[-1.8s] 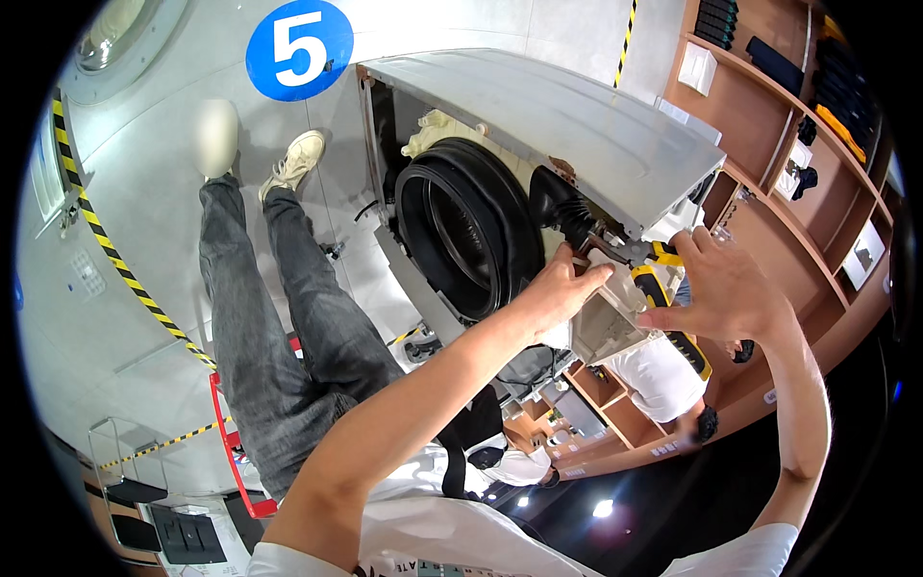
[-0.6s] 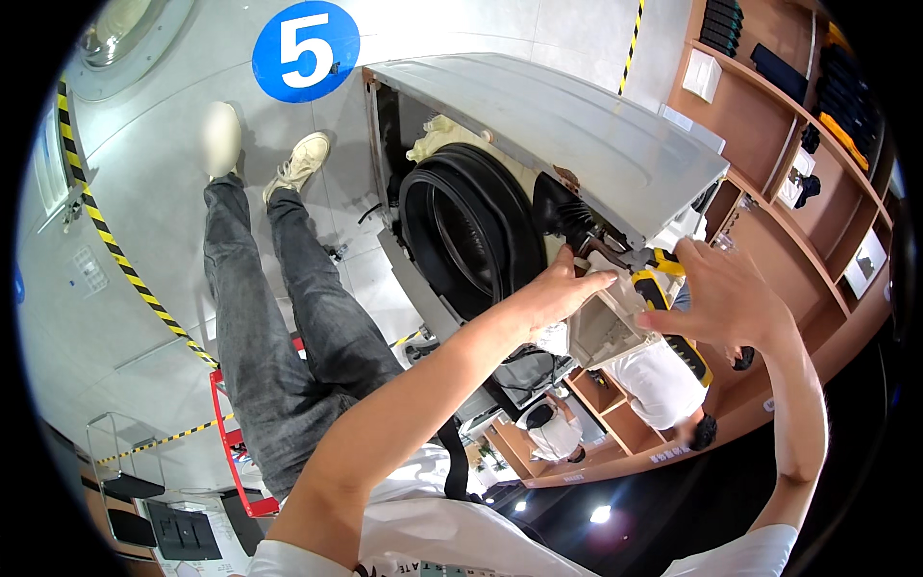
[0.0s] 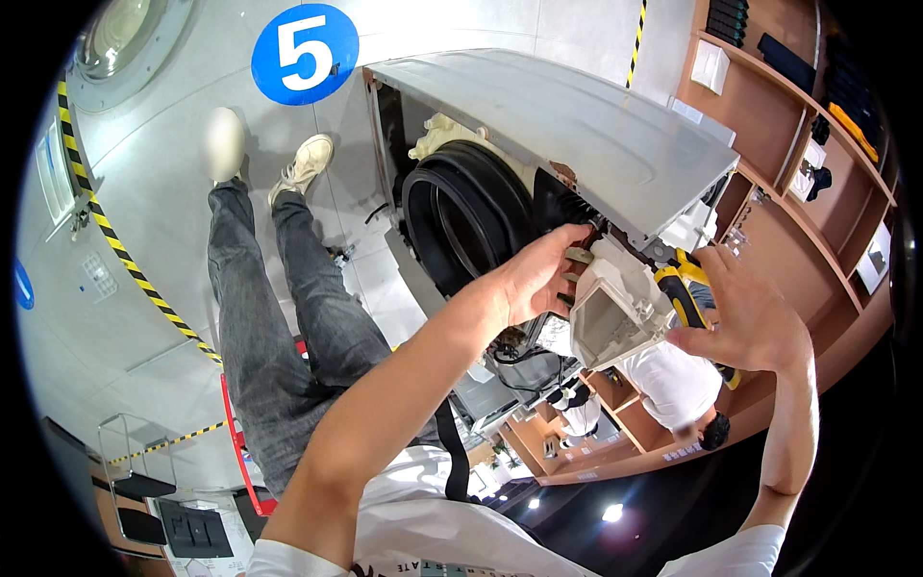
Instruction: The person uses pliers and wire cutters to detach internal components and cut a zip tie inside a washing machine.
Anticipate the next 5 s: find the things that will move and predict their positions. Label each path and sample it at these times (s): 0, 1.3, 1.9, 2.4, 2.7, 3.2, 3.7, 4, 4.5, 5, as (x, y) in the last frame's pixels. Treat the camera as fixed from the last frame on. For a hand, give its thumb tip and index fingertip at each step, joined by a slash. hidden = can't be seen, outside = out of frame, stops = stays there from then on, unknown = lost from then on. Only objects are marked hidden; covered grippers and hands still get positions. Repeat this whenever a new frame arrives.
yellow and black pliers: (681, 277) (692, 291) (679, 283) (675, 283) (671, 279) (661, 290) (674, 267) (677, 262) (679, 259) (679, 254)
left hand: (584, 228)/(606, 253) (600, 231)/(605, 257) (599, 241)/(604, 261) (596, 235)/(606, 259) (582, 214)/(605, 238) (597, 221)/(582, 250) (596, 242)/(603, 235) stops
right hand: (674, 339)/(706, 269) (734, 331)/(722, 262) (720, 336)/(701, 266) (714, 312)/(708, 262) (706, 320)/(700, 267) (697, 330)/(696, 289) (716, 303)/(709, 242) (718, 309)/(701, 240) (719, 307)/(700, 277) (723, 312)/(697, 268)

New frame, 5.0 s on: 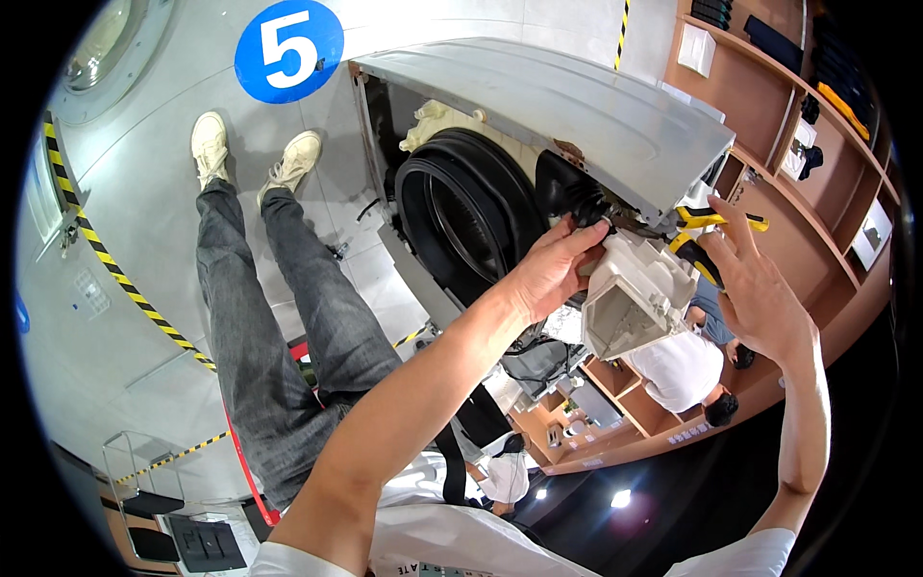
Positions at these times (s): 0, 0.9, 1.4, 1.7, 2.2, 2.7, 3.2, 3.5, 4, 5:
yellow and black pliers: (687, 232) (689, 241) (687, 248) (686, 252) (683, 250) (684, 247) (680, 247) (677, 249) (672, 250) (670, 262)
left hand: (605, 222)/(611, 216) (607, 219)/(613, 216) (606, 221)/(617, 218) (608, 224)/(619, 221) (612, 213)/(615, 214) (627, 219)/(618, 212) (626, 218)/(612, 213) (622, 215)/(613, 214) (616, 211)/(612, 210) (579, 193)/(612, 217)
right hand: (733, 289)/(706, 246) (732, 307)/(712, 263) (718, 322)/(705, 269) (716, 329)/(704, 272) (707, 325)/(698, 258) (695, 310)/(691, 246) (711, 343)/(710, 230) (705, 340)/(705, 230) (703, 336)/(695, 230) (719, 339)/(689, 245)

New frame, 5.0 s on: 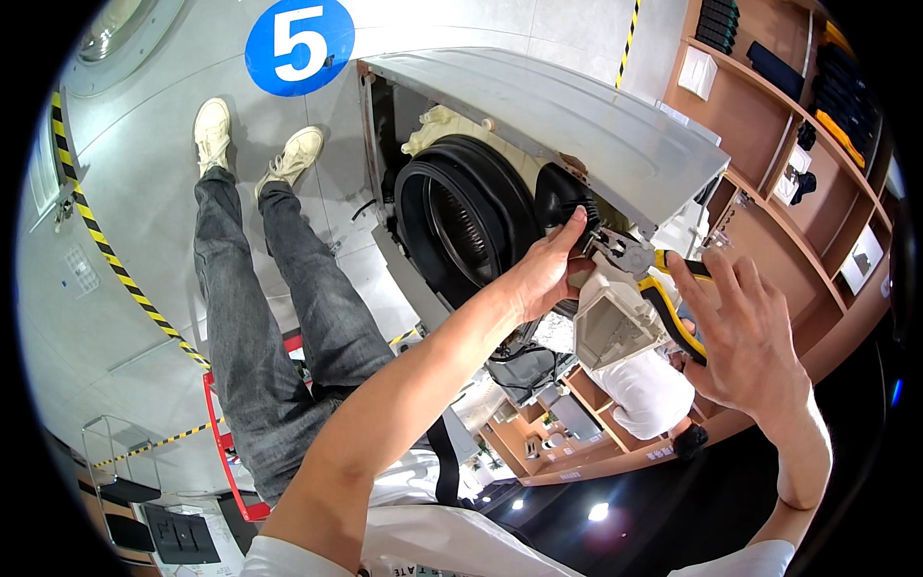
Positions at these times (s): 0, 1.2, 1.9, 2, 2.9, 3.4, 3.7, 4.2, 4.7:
yellow and black pliers: (659, 278) (661, 281) (641, 281) (582, 233) (252, 146) (252, 146) (245, 147) (245, 198) (707, 377)
left hand: (579, 206)/(608, 231) (587, 209)/(602, 229) (589, 209)/(597, 228) (589, 208)/(598, 228) (565, 196)/(570, 228) (243, 156)/(246, 147) (235, 159)/(238, 150) (235, 193)/(213, 187) (699, 345)/(638, 404)
right hand: (707, 350)/(682, 260) (698, 367)/(700, 258) (681, 363)/(687, 296) (691, 351)/(693, 323) (456, 366)/(454, 360) (357, 291)/(365, 288) (354, 287)/(366, 284) (291, 267)/(315, 248) (630, 398)/(595, 310)

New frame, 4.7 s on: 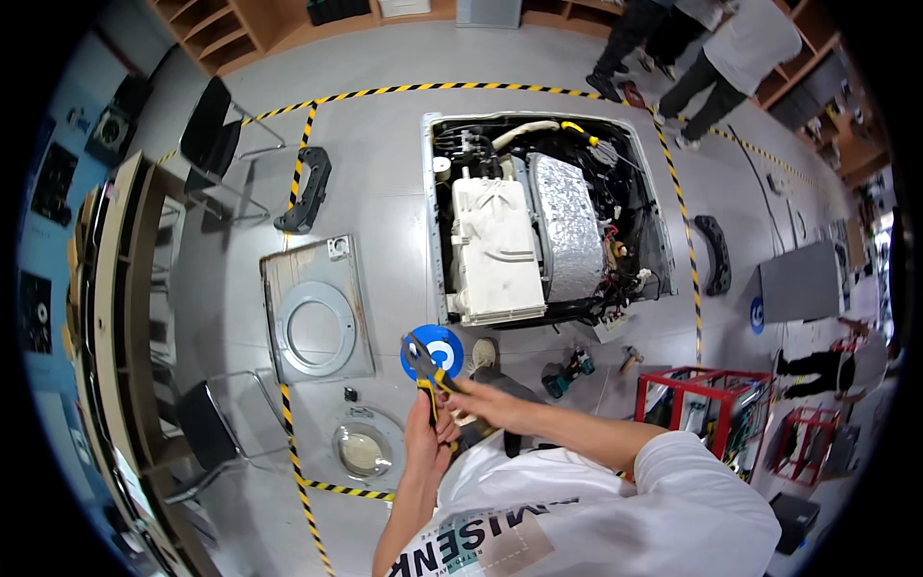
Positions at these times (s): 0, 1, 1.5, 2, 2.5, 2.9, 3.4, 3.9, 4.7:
yellow and black pliers: (433, 379) (542, 333) (506, 364) (524, 379) (459, 392) (421, 387) (429, 373) (438, 364) (430, 360)
left hand: (418, 391)/(438, 405) (470, 213)/(467, 184) (469, 212)/(474, 191) (481, 181)/(480, 167) (572, 204)/(587, 181) (578, 205)/(591, 187) (555, 140)/(565, 127) (570, 145)/(578, 134) (576, 137)/(581, 127)
right hand: (448, 397)/(438, 387) (534, 345)/(534, 335) (495, 372)/(499, 362) (512, 381)/(515, 374) (447, 397)/(454, 397) (407, 388)/(415, 390) (414, 378)/(417, 378) (423, 369)/(424, 371) (416, 366)/(419, 369)

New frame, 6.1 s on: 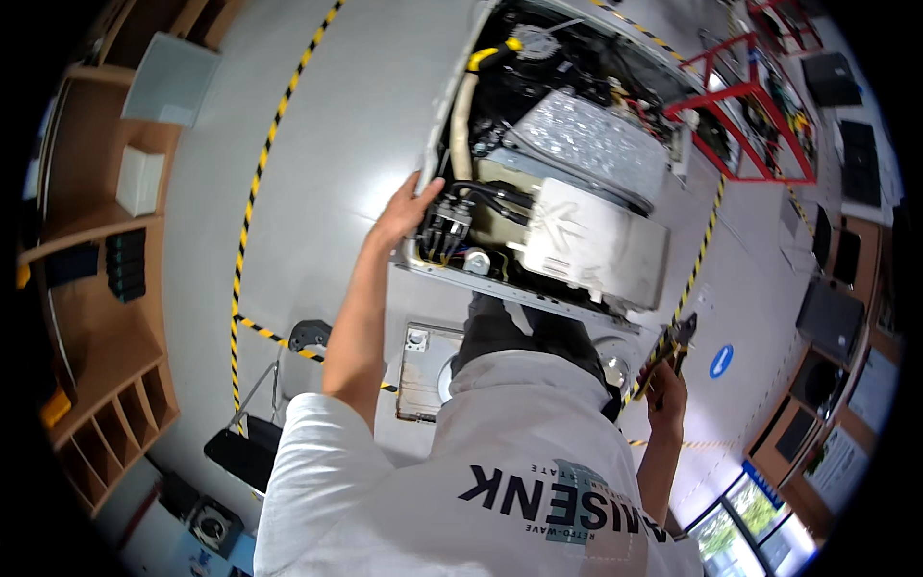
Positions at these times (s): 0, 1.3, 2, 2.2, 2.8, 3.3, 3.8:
yellow and black pliers: (669, 355) (681, 336) (606, 238) (612, 234) (644, 225) (620, 151) (617, 144)
left hand: (440, 180)/(421, 175) (481, 194)/(497, 203) (492, 190)/(498, 199) (499, 183)/(489, 180) (534, 205)/(514, 211) (508, 184)/(503, 188) (494, 217)/(492, 217)
right hand: (665, 362)/(659, 357) (671, 346)/(666, 339) (598, 261)/(610, 242) (605, 256)/(616, 240) (635, 240)/(649, 230) (612, 167)/(634, 155) (607, 160)/(631, 142)

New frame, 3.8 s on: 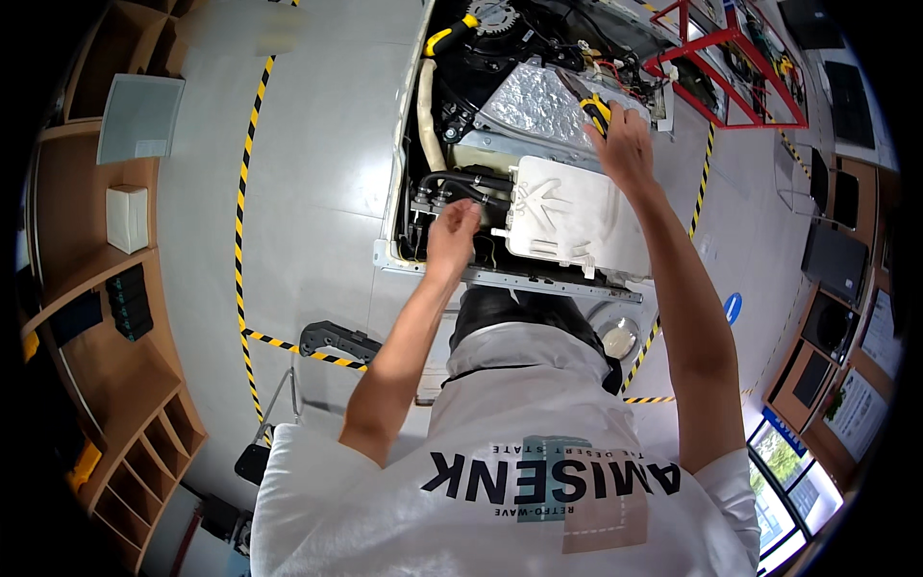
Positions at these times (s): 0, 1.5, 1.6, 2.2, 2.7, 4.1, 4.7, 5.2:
yellow and black pliers: (594, 110) (560, 182) (563, 180) (534, 206) (524, 217) (520, 206) (599, 145) (588, 107)
left hand: (475, 203)/(474, 202) (503, 196)/(507, 192) (504, 195)/(507, 194) (505, 194)/(511, 192) (505, 194)/(509, 192) (504, 193)/(506, 192) (497, 184)/(503, 195) (492, 198)/(493, 205)
right hand: (586, 127)/(609, 105) (579, 208)/(563, 168) (595, 200)/(572, 156) (574, 221)/(555, 174) (555, 216)/(549, 183) (552, 209)/(543, 183) (613, 166)/(612, 133) (576, 122)/(599, 92)

